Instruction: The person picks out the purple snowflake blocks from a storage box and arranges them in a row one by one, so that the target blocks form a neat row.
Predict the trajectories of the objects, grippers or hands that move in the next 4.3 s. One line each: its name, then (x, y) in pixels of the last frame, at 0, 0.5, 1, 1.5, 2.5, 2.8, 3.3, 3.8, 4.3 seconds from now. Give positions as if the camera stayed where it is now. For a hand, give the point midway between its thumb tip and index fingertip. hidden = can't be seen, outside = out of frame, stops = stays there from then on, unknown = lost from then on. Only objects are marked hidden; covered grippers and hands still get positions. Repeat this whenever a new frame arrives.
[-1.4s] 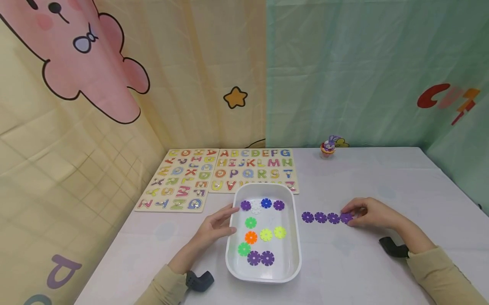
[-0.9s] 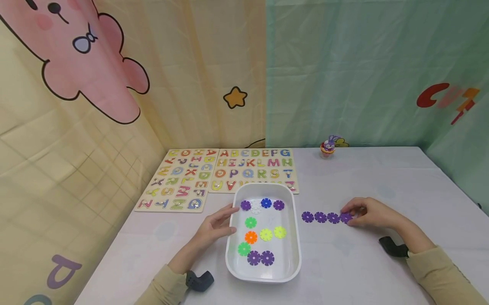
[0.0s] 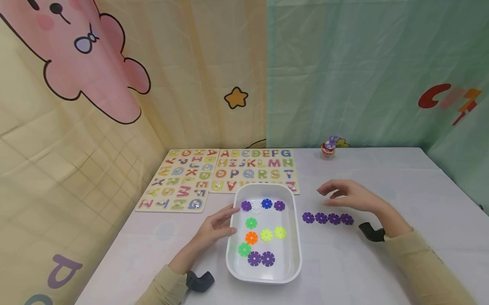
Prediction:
purple snowflake block: (246, 206) (246, 206) (246, 206) (246, 206) (249, 212) (249, 214) (250, 216) (250, 216) (252, 204)
right hand: (321, 198) (278, 196) (252, 202) (245, 209) (248, 214) (248, 216) (249, 218) (250, 216) (253, 203)

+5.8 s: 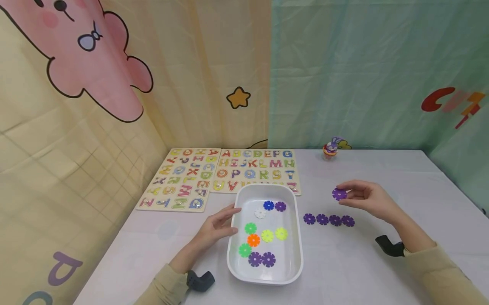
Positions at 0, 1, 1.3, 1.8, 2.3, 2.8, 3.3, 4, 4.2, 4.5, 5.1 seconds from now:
purple snowflake block: (339, 194) (364, 214) (364, 219) (363, 219) stops
right hand: (339, 196) (366, 214) (364, 219) (362, 221) (362, 221) (361, 221) (361, 221) (360, 215) (352, 207) (325, 199) (283, 201)

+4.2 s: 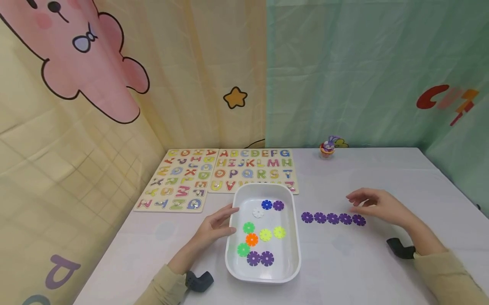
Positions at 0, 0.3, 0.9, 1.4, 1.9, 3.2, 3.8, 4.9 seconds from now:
purple snowflake block: (278, 206) (278, 206) (278, 206) (278, 206) (275, 206) (270, 211) (267, 216) (265, 220)
right hand: (349, 205) (322, 197) (281, 200) (267, 206) (262, 215) (258, 220) stops

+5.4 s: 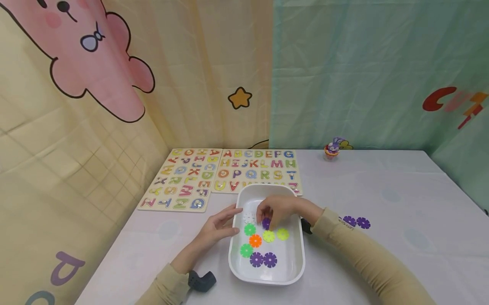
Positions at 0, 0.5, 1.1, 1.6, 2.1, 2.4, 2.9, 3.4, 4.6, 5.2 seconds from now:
purple snowflake block: (267, 223) (266, 221) (303, 208) (347, 208) (373, 215) (377, 217) (378, 221) stops
right hand: (262, 228) (262, 225) (301, 211) (345, 211) (372, 216) (376, 219) (377, 224) (376, 224) (373, 215) (309, 206)

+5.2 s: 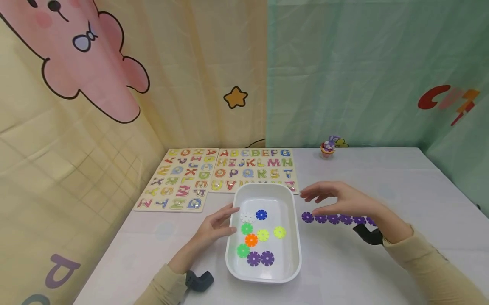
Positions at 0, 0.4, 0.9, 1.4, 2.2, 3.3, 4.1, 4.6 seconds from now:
purple snowflake block: (267, 258) (267, 258) (267, 258) (268, 259) (260, 251) (260, 238) (293, 201) (339, 193)
right hand: (306, 204) (270, 231) (261, 251) (261, 251) (256, 252) (258, 241) (291, 205) (341, 194)

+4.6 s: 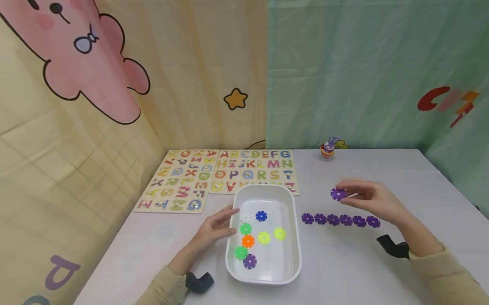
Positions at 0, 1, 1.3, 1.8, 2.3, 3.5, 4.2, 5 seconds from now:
purple snowflake block: (338, 194) (381, 206) (385, 212) (388, 218) stops
right hand: (340, 195) (387, 207) (390, 211) (391, 217) (392, 221) (328, 199) (262, 236) (246, 262)

